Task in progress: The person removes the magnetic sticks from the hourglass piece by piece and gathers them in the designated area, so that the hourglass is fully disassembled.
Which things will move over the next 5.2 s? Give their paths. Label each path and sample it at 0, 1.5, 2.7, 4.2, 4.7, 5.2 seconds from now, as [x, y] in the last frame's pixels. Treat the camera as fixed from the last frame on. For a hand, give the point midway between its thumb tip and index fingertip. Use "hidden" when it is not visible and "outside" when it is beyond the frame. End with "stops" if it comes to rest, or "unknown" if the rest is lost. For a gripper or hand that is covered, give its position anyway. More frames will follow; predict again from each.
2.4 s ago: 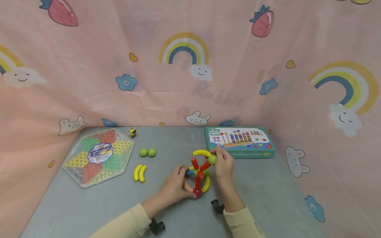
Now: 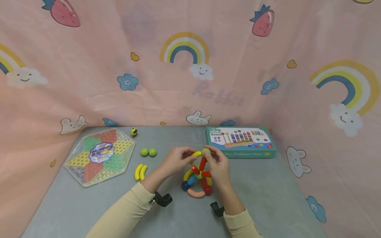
yellow curved magnetic stick: [196, 155] [171, 151] [148, 172] stops
green magnetic ball: [206, 152] [205, 152] [204, 152] [197, 150] stops
left hand: [203, 155] [180, 151] [159, 171] [199, 187] [193, 165] [204, 152]

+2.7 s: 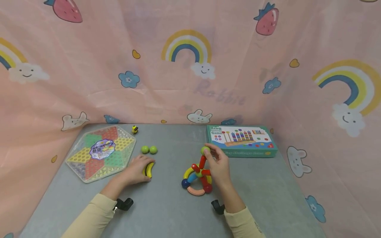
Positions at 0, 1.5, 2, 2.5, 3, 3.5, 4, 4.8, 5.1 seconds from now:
green magnetic ball: [205, 151] [198, 148] [195, 148] [195, 149] [192, 146] [184, 144] [168, 143] [163, 149] [162, 150]
left hand: [159, 169] [199, 185] [193, 163] [205, 151] [204, 146] [193, 144] [175, 143] [170, 149] [177, 147]

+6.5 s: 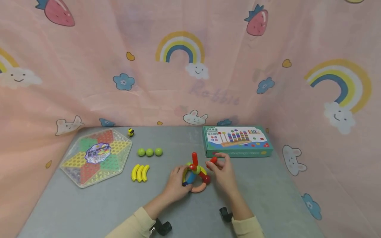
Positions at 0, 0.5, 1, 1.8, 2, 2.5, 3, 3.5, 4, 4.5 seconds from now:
magnetic hourglass structure: [195, 178] [191, 182] stops
red magnetic stick: [213, 161] [229, 169] [225, 178] [222, 180] stops
red magnetic stick: [195, 158] [195, 162] [195, 163] [197, 163] [197, 164] [199, 163] [204, 161] [209, 164] [225, 166] [229, 171]
green magnetic ball: [196, 169] [193, 173] [192, 172] [191, 172] [191, 173] stops
left hand: [196, 175] [189, 176] [188, 176] [185, 171] [186, 173] [186, 172] [185, 171] [185, 171] [188, 176] [189, 177]
right hand: [216, 157] [232, 164] [228, 175] [217, 159] [208, 158] [199, 161] [204, 159] [213, 159] [229, 162] [233, 169]

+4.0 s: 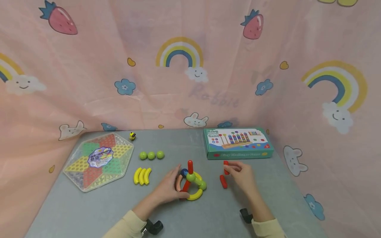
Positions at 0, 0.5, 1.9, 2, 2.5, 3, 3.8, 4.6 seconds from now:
red magnetic stick: [226, 167] [231, 172] [228, 181] stops
red magnetic stick: [190, 167] [190, 165] [194, 165] [194, 165] [196, 165] [197, 166] [202, 161] [226, 164]
right hand: [230, 164] [235, 170] [233, 164] [232, 162] [220, 156] [202, 162] [204, 161] [228, 163]

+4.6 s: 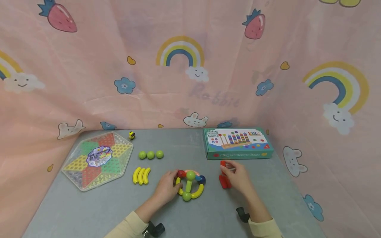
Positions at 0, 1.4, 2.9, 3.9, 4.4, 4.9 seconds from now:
red magnetic stick: [226, 164] [231, 180] stops
left hand: [186, 176] [186, 176] [201, 176] stops
right hand: [227, 163] [234, 171] [200, 179] stops

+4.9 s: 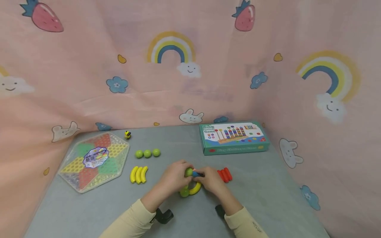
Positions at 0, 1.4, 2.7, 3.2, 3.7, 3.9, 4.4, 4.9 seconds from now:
green magnetic ball: [189, 173] [189, 172] [173, 153] [166, 149] [164, 153] stops
left hand: [199, 173] [198, 172] [183, 151] [175, 148] [173, 149] [177, 152] [182, 177] [183, 171]

